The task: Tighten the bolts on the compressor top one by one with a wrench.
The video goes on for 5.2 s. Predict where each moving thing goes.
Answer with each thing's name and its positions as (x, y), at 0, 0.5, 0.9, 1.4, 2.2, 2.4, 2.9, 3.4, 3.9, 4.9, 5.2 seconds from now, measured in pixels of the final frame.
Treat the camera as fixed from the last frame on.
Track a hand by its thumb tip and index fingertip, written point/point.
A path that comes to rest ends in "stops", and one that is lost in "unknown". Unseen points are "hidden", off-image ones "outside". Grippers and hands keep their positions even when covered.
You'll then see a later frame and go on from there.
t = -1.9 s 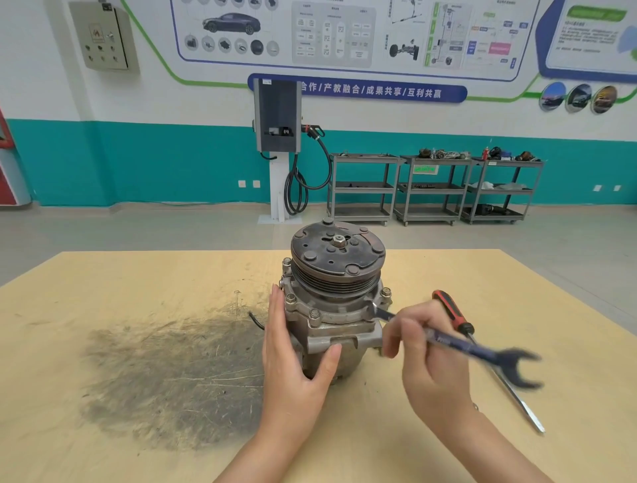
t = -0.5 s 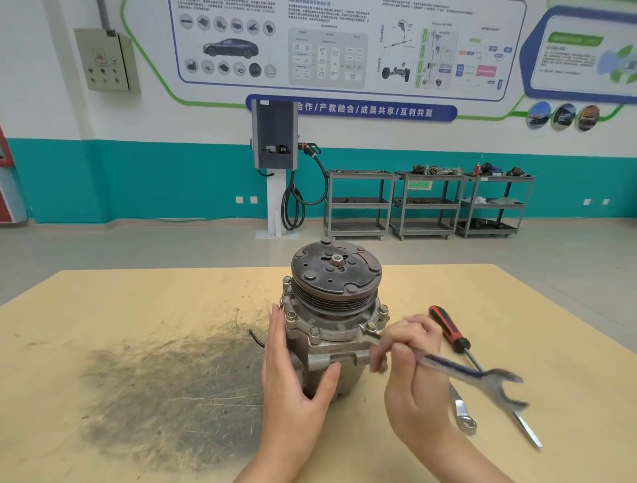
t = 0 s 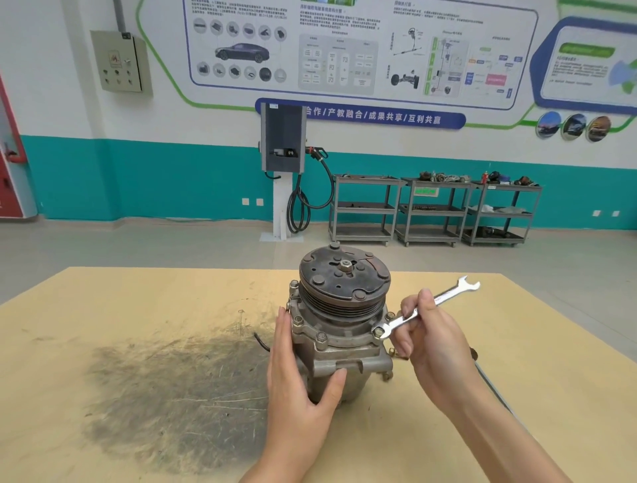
silver open-end wrench: (426, 308) (465, 337) (439, 312) (428, 311) (438, 322) (440, 321) (446, 327) (442, 348) (424, 374) (427, 396) (427, 396)
left hand: (348, 373)/(286, 309) (347, 372)/(286, 309) (348, 373)/(287, 308) (349, 371)/(288, 307) (359, 381)/(286, 306) (360, 381)/(287, 307) (356, 382)/(290, 305) (344, 373)/(289, 307) (348, 368)/(286, 309) (346, 351)/(248, 270) (416, 287)/(399, 210)
right hand: (425, 289)/(399, 317) (428, 320)/(405, 328) (432, 293)/(406, 317) (420, 297)/(396, 319) (426, 310)/(400, 329) (428, 311)/(399, 329) (429, 315)/(403, 334) (431, 341)/(448, 374) (425, 367)/(430, 379) (413, 337)/(426, 354) (411, 344)/(427, 367)

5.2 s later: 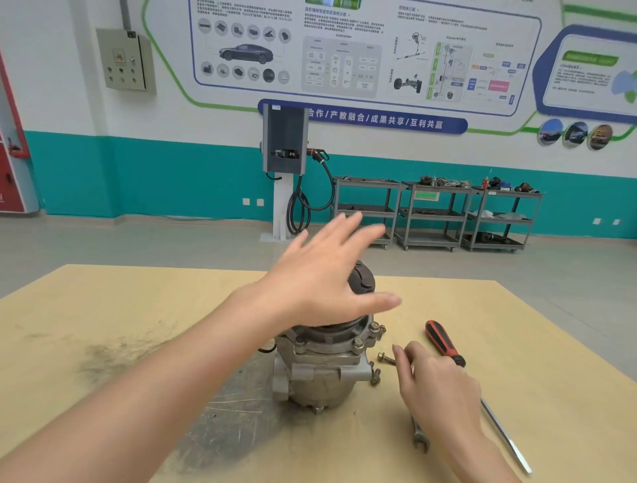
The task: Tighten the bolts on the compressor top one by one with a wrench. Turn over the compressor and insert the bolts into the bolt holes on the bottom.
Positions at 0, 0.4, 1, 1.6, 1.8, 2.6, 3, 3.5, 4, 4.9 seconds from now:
gray metal compressor with black pulley: (326, 337) (321, 335) (291, 347) (294, 372) (288, 374) (279, 427) (277, 418) (278, 422) (286, 423) (271, 405)
left hand: (399, 296)/(386, 219) (373, 308)/(371, 263) (309, 343)/(311, 285) (293, 398)/(299, 320) (288, 397)/(290, 321) outside/(303, 446) (282, 473)/(286, 429) (276, 480)/(286, 442) outside/(261, 397) (221, 438)/(210, 364)
right hand: (398, 350)/(413, 374) (370, 333)/(358, 314) (345, 322)/(315, 335) (343, 332)/(313, 345) (344, 334)/(315, 343) (333, 361)/(325, 354) (341, 364)/(344, 354) (345, 364)/(340, 345) (348, 361)/(337, 352) (363, 364)/(351, 343)

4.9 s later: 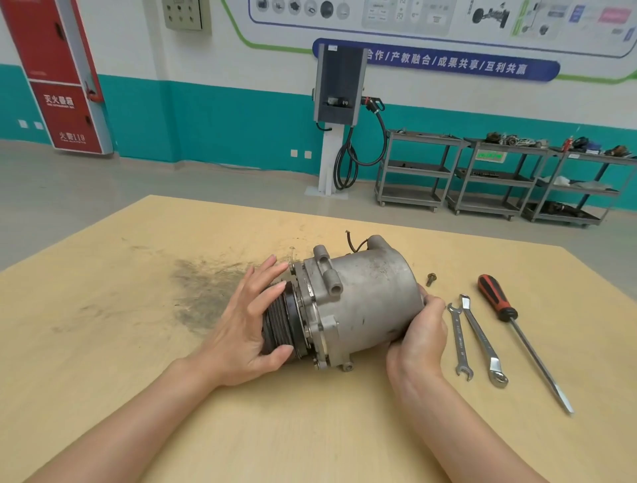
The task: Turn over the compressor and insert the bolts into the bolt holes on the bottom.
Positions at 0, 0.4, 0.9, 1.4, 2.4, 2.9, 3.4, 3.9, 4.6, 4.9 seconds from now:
gray metal compressor with black pulley: (343, 307) (340, 305) (337, 299) (362, 303) (352, 268) (353, 265) (351, 269) (351, 265) (359, 262) (356, 263)
short brass-colored flange bolt: (437, 301) (437, 301) (437, 301) (437, 301) (437, 301) (437, 301) (433, 299) (435, 241) (391, 209) (388, 213)
left hand: (298, 329)/(291, 270) (281, 300)/(276, 228) (385, 378)/(360, 265) (416, 366)/(393, 265) (372, 266)/(334, 209) (354, 268)/(328, 208) (343, 312)/(321, 246) (351, 297)/(315, 227) (369, 224)/(340, 189) (363, 224)/(343, 191)
right hand: (419, 296)/(406, 279) (439, 306)/(413, 287) (407, 298)/(375, 290) (428, 294)/(405, 287) (415, 235)/(398, 226) (489, 240)/(452, 234) (432, 296)/(431, 283) (431, 235)/(431, 233) (388, 205)/(394, 198) (383, 211)/(389, 207)

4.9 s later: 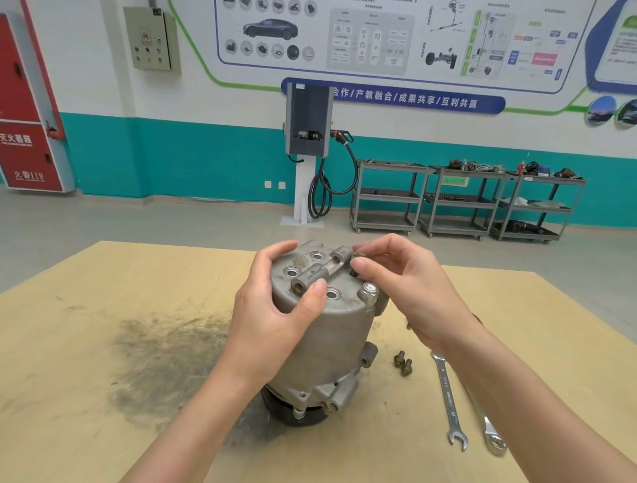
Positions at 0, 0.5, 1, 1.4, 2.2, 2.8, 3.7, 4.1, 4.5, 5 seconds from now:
short brass-colored flange bolt: (355, 266) (352, 277) (354, 278) (356, 279) (357, 280) (357, 280) (357, 285) stops
left hand: (324, 287)/(303, 242) (317, 277)/(305, 233) (326, 304)/(303, 242) (336, 362)/(277, 253) (346, 368)/(281, 262) (344, 369)/(278, 265) (342, 364)/(278, 265) stops
right hand: (349, 263)/(356, 257) (354, 275)/(344, 261) (343, 278)/(353, 272) (361, 272)/(341, 262) (348, 277)/(360, 271) (361, 275)/(348, 270) (359, 272)/(349, 268) (359, 270)/(353, 268) (349, 274)/(352, 271) (365, 275)/(351, 266)

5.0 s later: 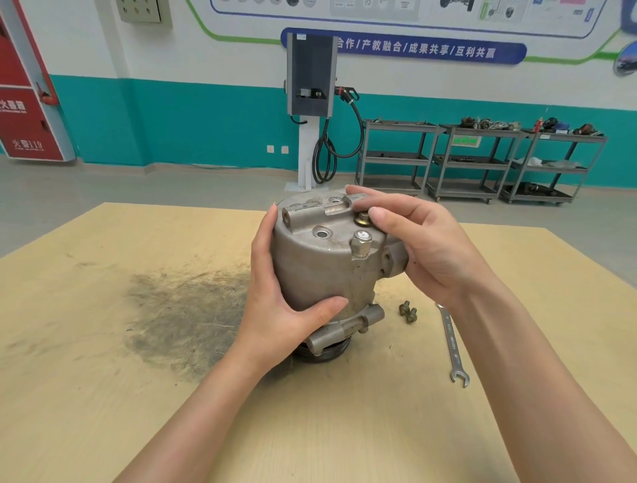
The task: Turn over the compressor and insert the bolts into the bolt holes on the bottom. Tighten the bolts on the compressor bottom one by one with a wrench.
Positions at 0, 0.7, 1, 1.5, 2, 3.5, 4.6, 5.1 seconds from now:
right hand: (370, 217)/(356, 209) (350, 216)/(363, 213) (364, 214)/(354, 209) (348, 211)/(358, 212) (356, 216)/(357, 211) (342, 211)/(359, 213) (393, 309)/(414, 303) (450, 321)/(457, 320)

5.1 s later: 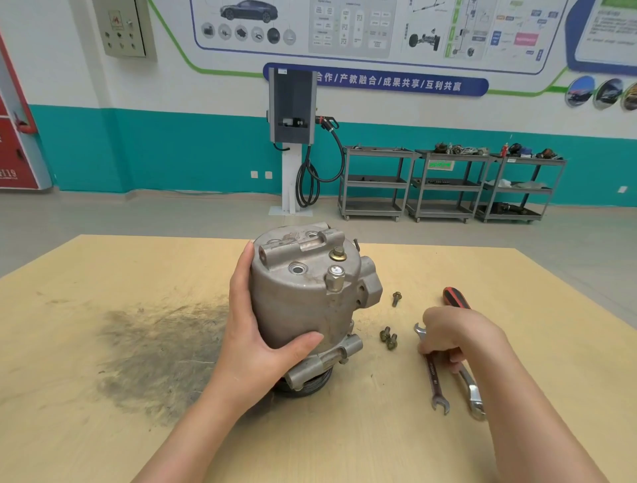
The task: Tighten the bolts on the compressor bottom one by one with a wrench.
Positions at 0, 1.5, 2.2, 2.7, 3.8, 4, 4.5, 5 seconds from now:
silver open-end wrench: (431, 367) (398, 230) (384, 236) (387, 232) (412, 239) (425, 242) hidden (404, 218)
right hand: (429, 346)/(436, 344) (407, 217)/(401, 220) (401, 217)/(392, 226) (403, 211)/(393, 223) (432, 221)/(402, 239) (437, 226)/(407, 243) (320, 225)/(335, 244) (419, 199)/(395, 217)

